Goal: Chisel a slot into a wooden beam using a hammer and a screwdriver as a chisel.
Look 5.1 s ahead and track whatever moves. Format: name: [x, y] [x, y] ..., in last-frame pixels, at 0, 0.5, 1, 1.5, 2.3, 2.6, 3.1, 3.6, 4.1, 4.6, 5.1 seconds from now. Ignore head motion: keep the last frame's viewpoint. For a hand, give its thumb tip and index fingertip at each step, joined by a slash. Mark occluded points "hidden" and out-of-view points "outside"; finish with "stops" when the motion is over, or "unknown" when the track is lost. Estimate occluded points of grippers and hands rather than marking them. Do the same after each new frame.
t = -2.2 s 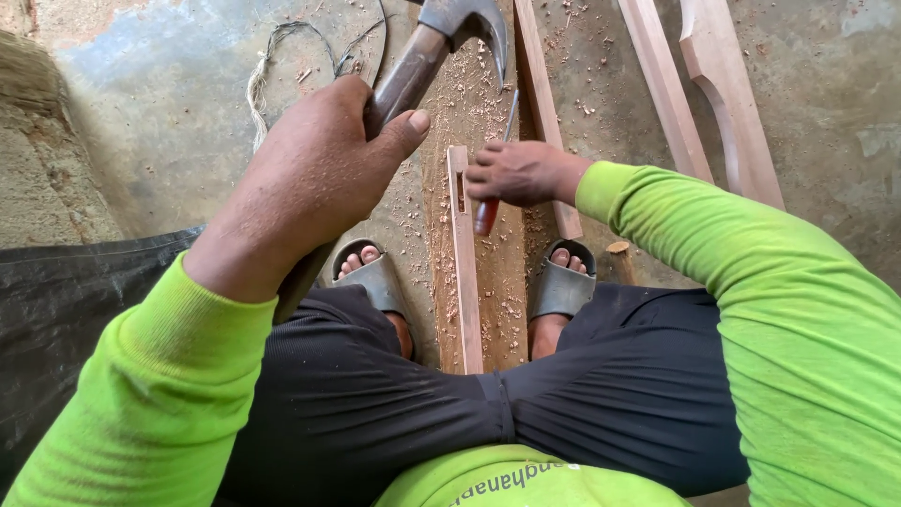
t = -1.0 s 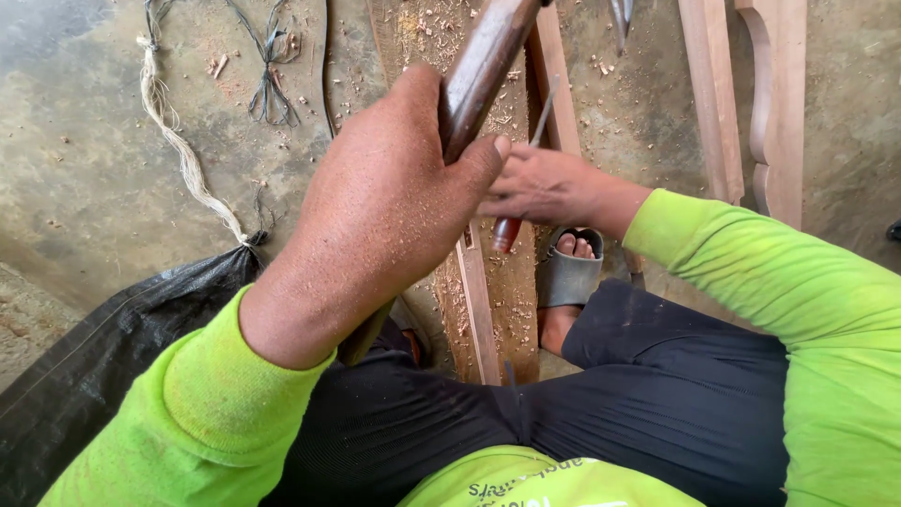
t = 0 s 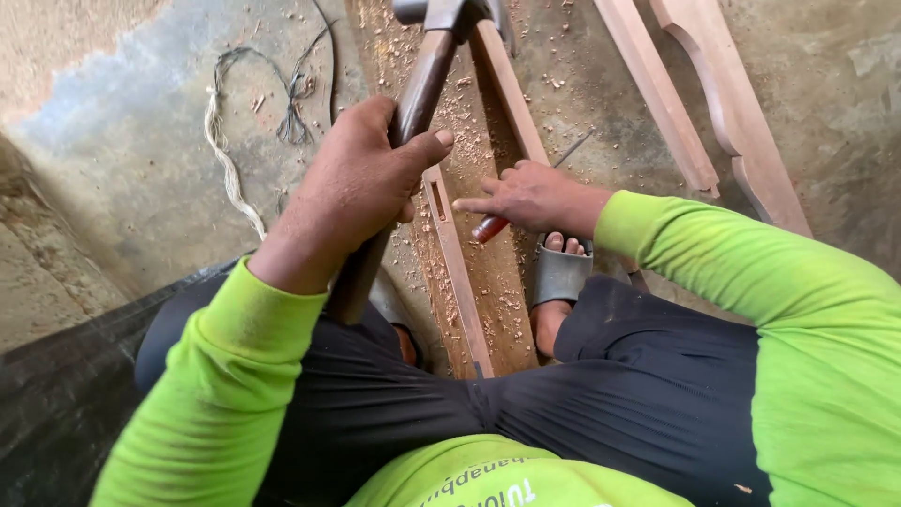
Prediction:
claw hammer with dark wooden handle: [411, 120] [449, 87] [462, 85] [467, 88] [489, 106] [488, 107] [494, 111] [496, 111] [497, 112] [478, 71] [436, 72]
red-handled screwdriver: [524, 194] [508, 181] [553, 142] hidden hidden [538, 220] [553, 186] [544, 189] [535, 193] [524, 197] [520, 182]
left hand: [449, 139]/[413, 154] [487, 91]/[461, 107] [492, 99]/[464, 119] [497, 104]/[474, 114] [514, 130]/[490, 137] [513, 132]/[489, 139] [507, 140]/[489, 134] [509, 141]/[491, 138] [509, 142]/[496, 144] [496, 96]/[476, 95] [468, 79]/[452, 91]
right hand: [503, 214]/[461, 203] [481, 203]/[449, 207] [458, 214]/[442, 207] [488, 228]/[476, 214] [478, 246]/[467, 221] [476, 257]/[474, 254] [461, 257]/[441, 239] [496, 268]/[484, 259] [493, 261]/[480, 254] [505, 219]/[485, 196] [516, 162]/[462, 166]

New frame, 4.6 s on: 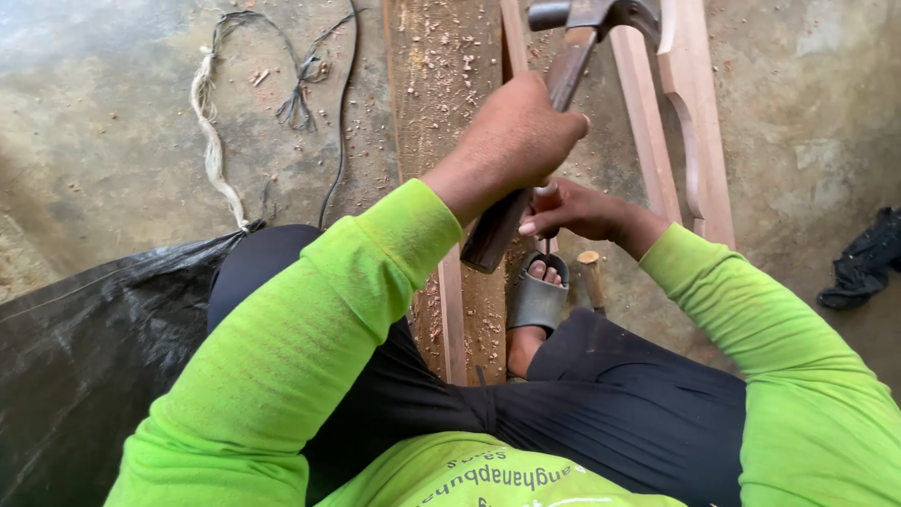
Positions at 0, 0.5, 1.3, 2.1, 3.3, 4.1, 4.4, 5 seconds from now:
claw hammer with dark wooden handle: [558, 96] [544, 88] [522, 97] [523, 105] [480, 75] [508, 82] [540, 63] [563, 162]
red-handled screwdriver: [546, 214] [566, 204] hidden hidden [524, 203] [525, 173] [547, 165] [572, 164]
left hand: [573, 125]/[544, 115] [564, 105]/[535, 109] [570, 110]/[541, 114] [559, 113]/[530, 120] [533, 87]/[505, 87] [534, 97]/[507, 97] [551, 78]/[521, 77] [526, 154]/[518, 165]
right hand: [527, 231]/[506, 204] [573, 187]/[509, 176] [485, 258]/[483, 234] [465, 214]/[453, 205] [459, 246]/[454, 225] [473, 184]/[487, 182] [536, 173]/[538, 164] [532, 178]/[532, 162]

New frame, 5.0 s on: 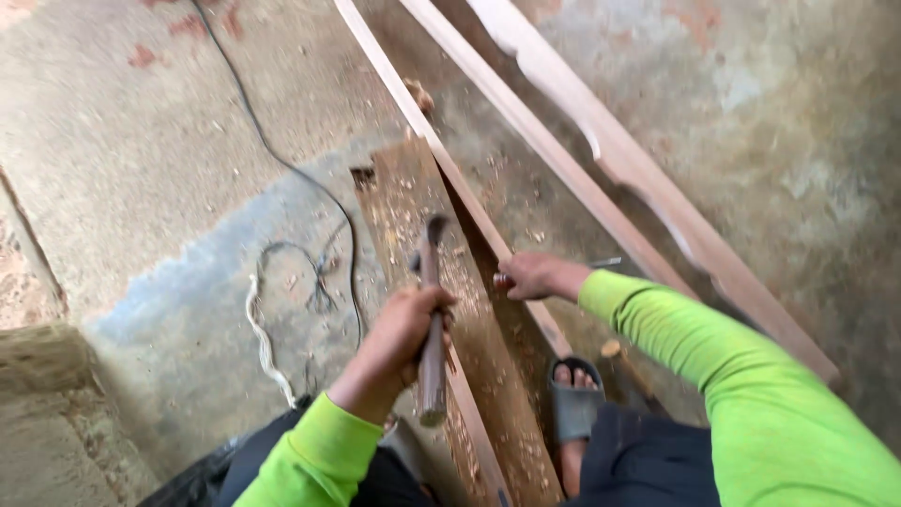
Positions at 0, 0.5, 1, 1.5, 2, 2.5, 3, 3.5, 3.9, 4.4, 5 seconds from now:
claw hammer with dark wooden handle: [431, 303] [451, 371] outside [296, 438] [307, 450] stops
red-handled screwdriver: [542, 273] [489, 297] [423, 292] [527, 283] [486, 241] [424, 222] [376, 249] [401, 269] [395, 255] [397, 253] [402, 262]
pale wooden beam with a slot: [472, 415] [490, 408] [464, 413] [455, 431] [455, 431] [456, 404] [423, 385] [410, 368] [402, 363] [402, 369] [409, 372]
left hand: [448, 293]/[446, 302] [462, 348]/[469, 354] outside/[300, 503] [312, 444]/[288, 440] [472, 465]/[438, 488] [491, 430]/[465, 428] [445, 378]/[423, 384] [435, 376]/[408, 379] [431, 375]/[408, 378] stops
right hand: [511, 295]/[509, 281] [444, 330]/[447, 310] [401, 326]/[399, 307] [483, 326]/[487, 294] [457, 273]/[456, 253] [389, 259]/[398, 236] [352, 273]/[333, 238] [390, 298]/[367, 267] [395, 295]/[398, 284] [408, 285]/[407, 278] [406, 292]/[401, 280]

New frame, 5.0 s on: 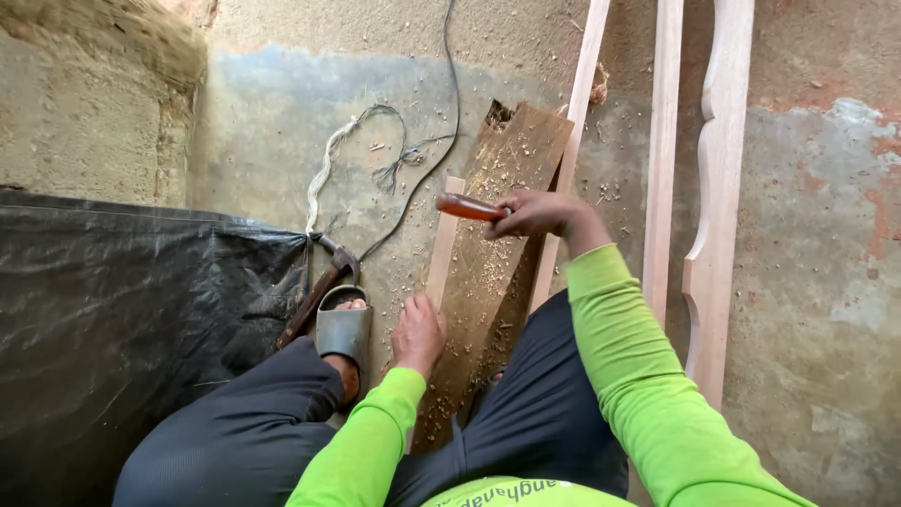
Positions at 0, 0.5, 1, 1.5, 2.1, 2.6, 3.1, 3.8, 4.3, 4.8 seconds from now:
red-handled screwdriver: [500, 214] [514, 179] [542, 143] [520, 148] [518, 152] [538, 190] [543, 253] [445, 167] [442, 163] [439, 160]
pale wooden beam with a slot: [432, 296] [440, 296] [448, 309] [449, 319] [441, 326] stops
left hand: [441, 312]/[423, 301] [441, 318]/[424, 307] [439, 302]/[455, 316] [441, 304]/[455, 318] [450, 344]/[429, 344] [457, 351]/[427, 336] [510, 238]/[514, 219] [433, 106]/[431, 122] unknown
right hand: [485, 236]/[485, 228] [504, 202]/[508, 193] [522, 155]/[528, 146] [499, 159]/[508, 152] [499, 161]/[507, 154] [514, 197]/[518, 192] [523, 265]/[533, 259] [526, 279]/[507, 246] [516, 283]/[485, 264] [514, 266]/[497, 268]

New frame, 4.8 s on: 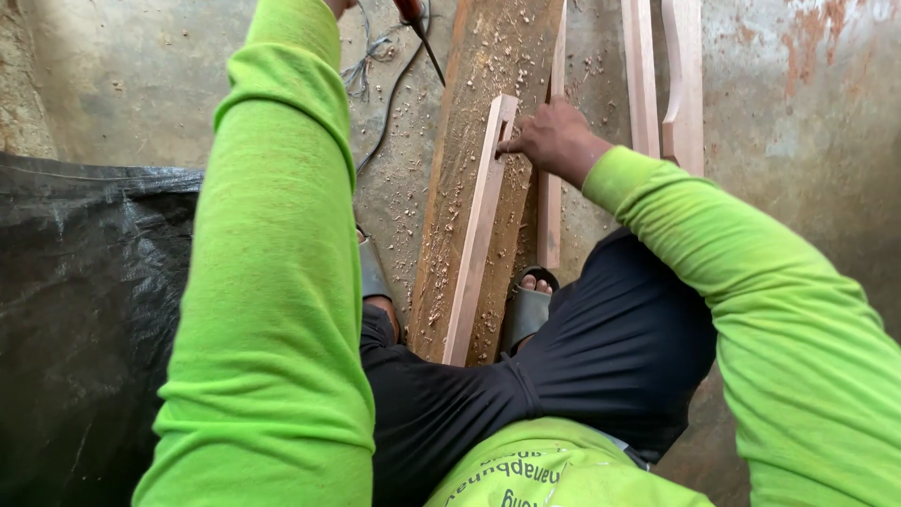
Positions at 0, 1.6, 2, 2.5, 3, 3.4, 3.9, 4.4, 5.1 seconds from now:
claw hammer with dark wooden handle: [321, 227] [321, 227] [321, 227] [321, 227] [285, 212] [292, 211] [300, 214] [300, 220] [297, 225]
red-handled screwdriver: [414, 20] outside [578, 50] [610, 36] [511, 51] [508, 49] [494, 54] stops
left hand: outside outside outside/[539, 2] [274, 241]/[260, 238] [281, 255]/[256, 239] [284, 251]/[248, 241] [276, 277]/[252, 254] [277, 282]/[252, 261] [277, 282]/[252, 264]
right hand: [523, 144]/[499, 152] [506, 9]/[499, 0] [517, 76]/[515, 62] [568, 1]/outside [477, 30]/[490, 25] [480, 24]/[498, 25] [472, 30]/[492, 30] [474, 32]/[496, 27] [470, 37]/[489, 34]

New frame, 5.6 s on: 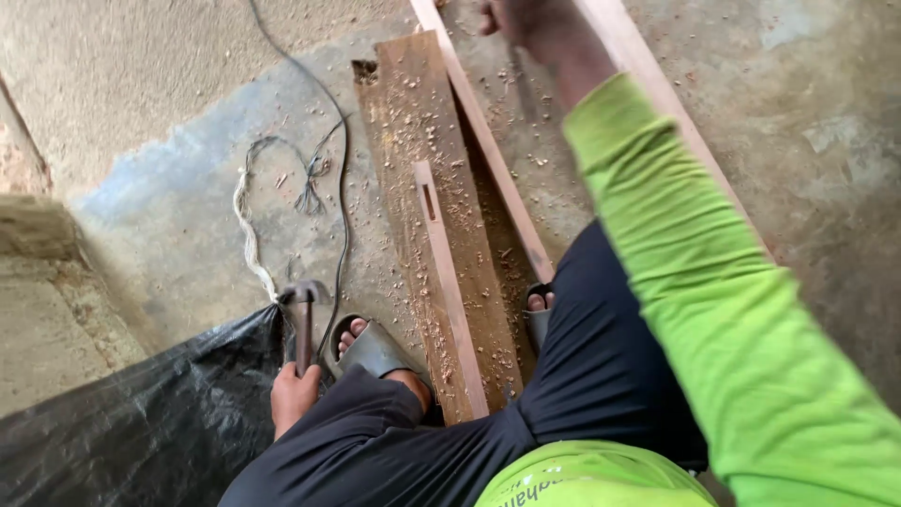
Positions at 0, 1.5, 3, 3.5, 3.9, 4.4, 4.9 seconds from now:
claw hammer with dark wooden handle: [304, 335] [300, 286] [317, 290] [324, 290] [311, 292] [303, 289] [314, 286]
chisel with light wooden handle: hidden [666, 100] [469, 109] [470, 72] [454, 80] [449, 85] [445, 116]
left hand: [313, 367]/[303, 374] [299, 311]/[291, 318] [302, 320]/[302, 318] [308, 319]/[306, 317] [308, 321]/[298, 314] [300, 317]/[291, 313] [305, 318]/[300, 313]

